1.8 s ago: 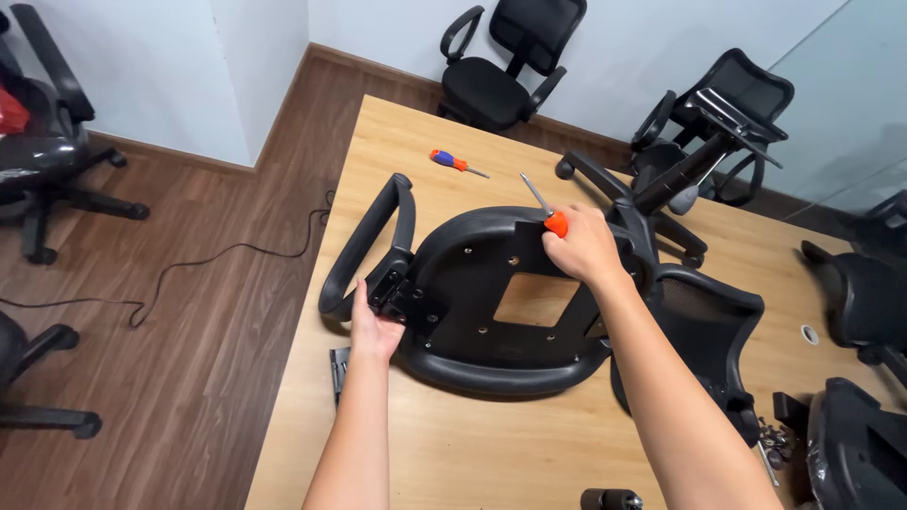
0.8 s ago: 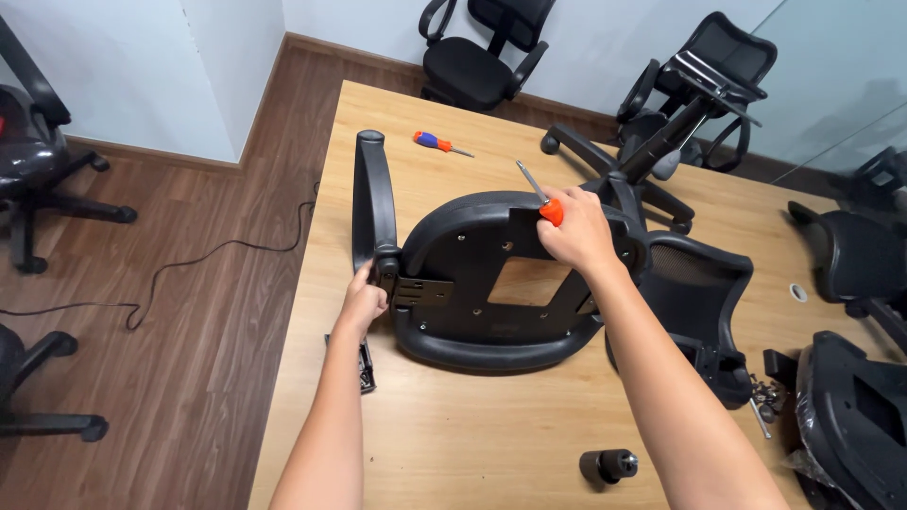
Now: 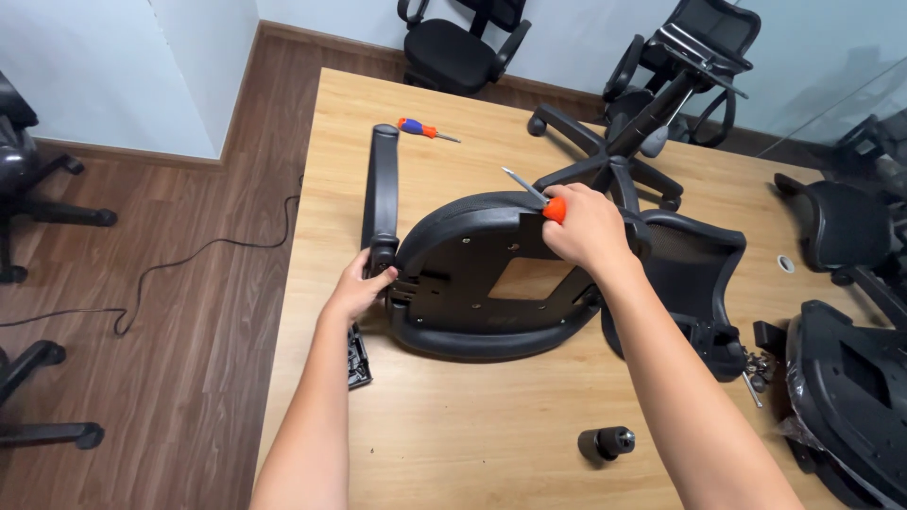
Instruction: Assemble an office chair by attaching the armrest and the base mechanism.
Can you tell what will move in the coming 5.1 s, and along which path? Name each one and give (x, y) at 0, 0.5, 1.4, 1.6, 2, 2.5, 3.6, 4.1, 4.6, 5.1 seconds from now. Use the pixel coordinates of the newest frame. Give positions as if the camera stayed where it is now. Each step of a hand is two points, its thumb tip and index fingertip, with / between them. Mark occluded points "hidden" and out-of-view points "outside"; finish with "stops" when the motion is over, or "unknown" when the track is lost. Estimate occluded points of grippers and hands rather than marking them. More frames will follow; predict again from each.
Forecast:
black chair seat: (510, 275) (495, 271) (499, 269) (497, 269) (506, 268) (524, 281) (528, 279) (532, 275) (531, 272) (522, 270)
long orange and blue screwdriver: (548, 205) (490, 207) (400, 256) (400, 261) (407, 258) (411, 273) (414, 272) (412, 269) stops
left hand: (398, 268)/(384, 250) (395, 269)/(368, 247) (391, 261)/(370, 242) (390, 263)/(372, 242) (393, 263)/(367, 240) (384, 279)/(361, 250) (343, 381)/(339, 372) (339, 339)/(342, 322) (343, 333)/(346, 335) (357, 314)/(354, 310)
right hand: (556, 222)/(548, 192) (504, 223)/(487, 185) (426, 279)/(411, 216) (426, 281)/(406, 218) (428, 273)/(414, 218) (438, 262)/(423, 229) (442, 265)/(426, 233) (438, 259)/(423, 227) (439, 255)/(421, 224) (433, 259)/(415, 227)

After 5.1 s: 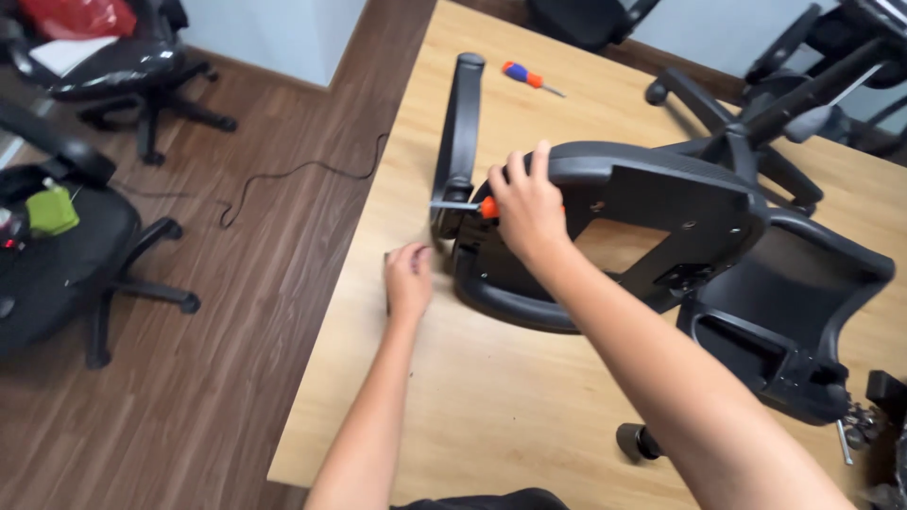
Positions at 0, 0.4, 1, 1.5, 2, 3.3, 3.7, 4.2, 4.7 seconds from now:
long orange and blue screwdriver: (483, 207) (480, 207) (477, 207) (478, 210) (477, 210) (494, 176) (499, 167) stops
small dark screw: (421, 249) (484, 261) (496, 252) stops
left hand: (425, 251)/(423, 246) (498, 261)/(488, 254) (507, 253)/(494, 251) (506, 246)/(498, 249) (507, 249)/(497, 249) (507, 255)/(504, 252) (509, 256)/(507, 251) (510, 257)/(506, 255) (508, 252)/(498, 252)
right hand: (512, 205)/(499, 168) (503, 227)/(497, 169) (510, 216)/(496, 167) (509, 214)/(497, 168) (507, 212)/(494, 169) (505, 200)/(514, 185) (504, 194)/(522, 178) stops

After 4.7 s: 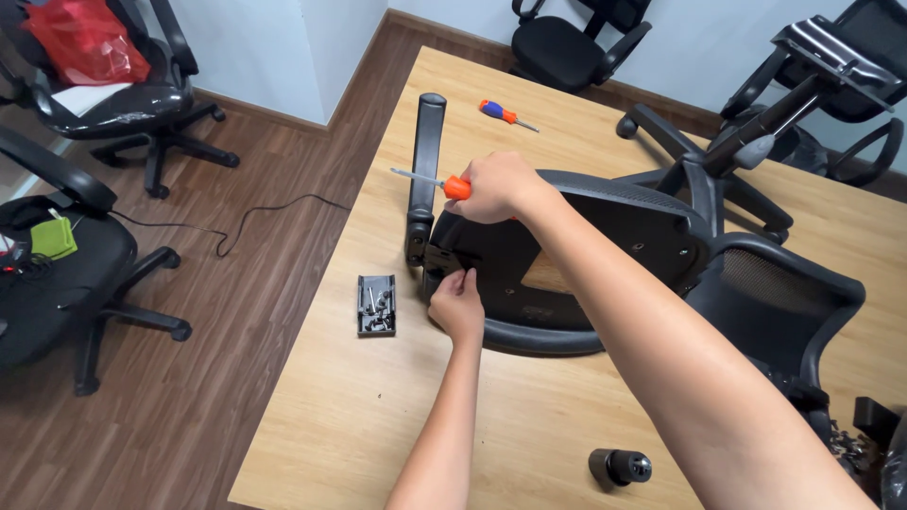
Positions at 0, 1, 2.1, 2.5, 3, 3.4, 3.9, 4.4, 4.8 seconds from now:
long orange and blue screwdriver: (449, 186) (454, 186) (445, 188) (436, 195) (392, 248) (407, 307) (418, 303) (410, 287) (436, 297)
small dark screw: hidden hidden hidden hidden hidden hidden hidden (374, 286) (394, 286)
left hand: (471, 270)/(464, 271) (474, 275)/(469, 269) (408, 266)/(389, 247) (380, 285)/(376, 269) (352, 313)/(347, 299) (360, 310)/(356, 299) (375, 292)/(373, 289) (365, 286)/(371, 284) (394, 281)/(400, 284)
right hand: (452, 209)/(472, 204) (455, 210)/(476, 205) (450, 210)/(461, 197) (451, 213)/(456, 203) (401, 266)/(399, 256) (399, 317)/(408, 315) (409, 312)/(417, 310) (396, 295)/(401, 295) (420, 306)/(424, 306)

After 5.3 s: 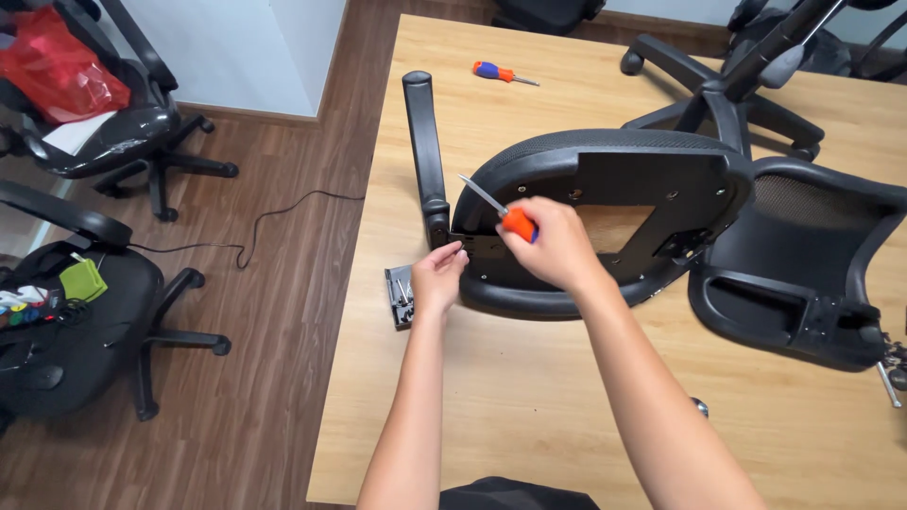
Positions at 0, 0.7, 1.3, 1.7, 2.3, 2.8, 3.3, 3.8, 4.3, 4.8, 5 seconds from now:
long orange and blue screwdriver: (513, 218) (498, 147) (492, 155) (490, 158) (491, 160) (490, 159) (490, 159) (490, 161) (487, 172) (498, 253) (495, 279)
small dark screw: (462, 245) (468, 241) (475, 235) (468, 233) (472, 235) (478, 233) (467, 233) (473, 237) hidden hidden hidden
left hand: (464, 254)/(460, 244) (473, 248)/(465, 242) (479, 239)/(472, 234) (472, 236)/(465, 231) (474, 236)/(467, 235) (479, 235)/(472, 235) (472, 235)/(466, 232) (473, 238)/(463, 239) (464, 240)/(466, 174) (458, 238)/(462, 181) (458, 238)/(464, 182)
right hand: (502, 230)/(508, 218) (494, 165)/(505, 159) (501, 174)/(507, 159) (503, 176)/(504, 161) (506, 177)/(504, 160) (506, 178)/(504, 160) (508, 177)/(504, 165) (504, 179)/(501, 162) (495, 189)/(494, 170) (483, 255)/(492, 242) (477, 280)/(482, 273)

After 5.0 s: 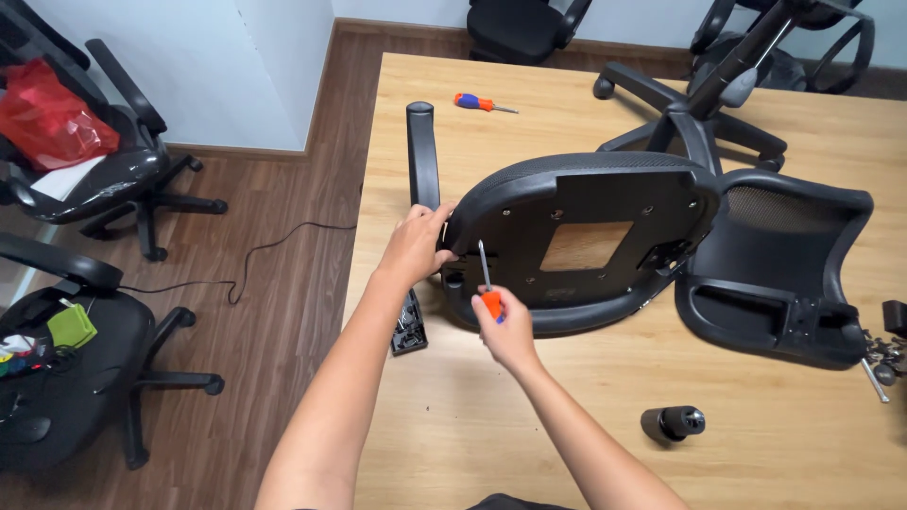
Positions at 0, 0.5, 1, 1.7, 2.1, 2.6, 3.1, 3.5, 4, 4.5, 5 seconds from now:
long orange and blue screwdriver: (490, 297) (469, 315) (464, 314) (459, 312) (454, 312) (455, 312) (464, 313) (463, 320) (452, 337) (454, 338) (462, 330)
left hand: (453, 260)/(455, 206) (453, 259)/(455, 205) (452, 260)/(454, 206) (452, 258)/(455, 205) (453, 257)/(457, 205) (453, 256)/(455, 205) (452, 254)/(454, 202) (449, 256)/(450, 204) (391, 282)/(386, 267) (404, 334)/(396, 327) (406, 325)/(398, 319)
right hand: (474, 299)/(477, 292) (456, 309)/(456, 313) (454, 305)/(452, 310) (445, 307)/(459, 307) (460, 295)/(440, 300) (462, 300)/(445, 310) (462, 304)/(458, 314) (456, 319)/(461, 323) (447, 341)/(455, 341) (448, 344)/(457, 341) (457, 336)/(460, 336)

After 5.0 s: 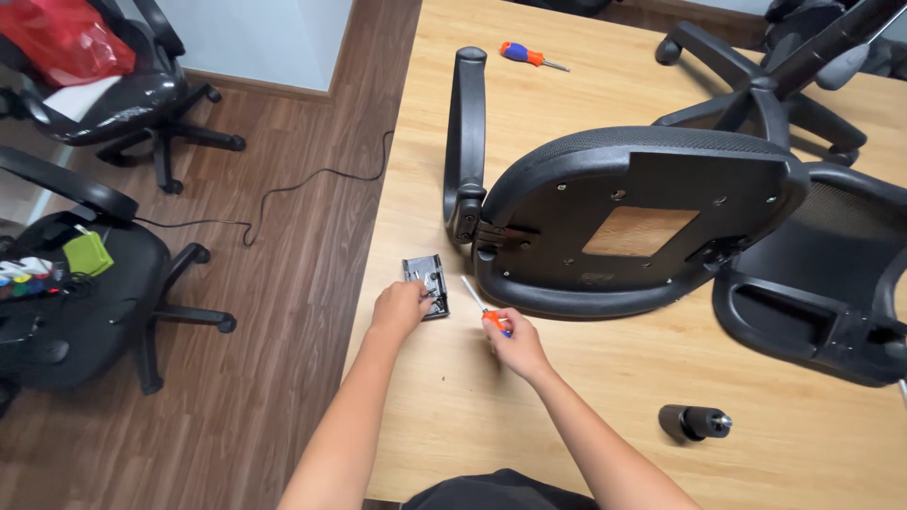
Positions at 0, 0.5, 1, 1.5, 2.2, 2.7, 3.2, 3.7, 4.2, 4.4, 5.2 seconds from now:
long orange and blue screwdriver: (490, 315) (505, 312) (519, 317) (519, 314) (517, 315) (510, 313) (511, 315) (513, 313) (506, 313) stops
small dark screw: (427, 293) (455, 266) (492, 266) (500, 255) (504, 259) (499, 253) (502, 253) (499, 251) hidden hidden hidden
left hand: (431, 303)/(423, 295) (444, 268)/(451, 272) (491, 274)/(487, 266) (498, 259)/(499, 255) (503, 258)/(498, 259) (498, 255)/(493, 256) (500, 255)/(491, 257) (497, 254)/(486, 256) (484, 237)/(485, 203) (487, 245)/(514, 184) (483, 234)/(506, 199)
right hand: (485, 321)/(487, 320) (502, 316)/(500, 317) (516, 318)/(513, 318) (516, 314)/(512, 315) (512, 314)/(510, 317) (508, 311)/(504, 316) (508, 311)/(504, 316) (505, 310)/(508, 315) (492, 327)/(512, 317) (494, 318)/(505, 318) (499, 312)/(492, 323)

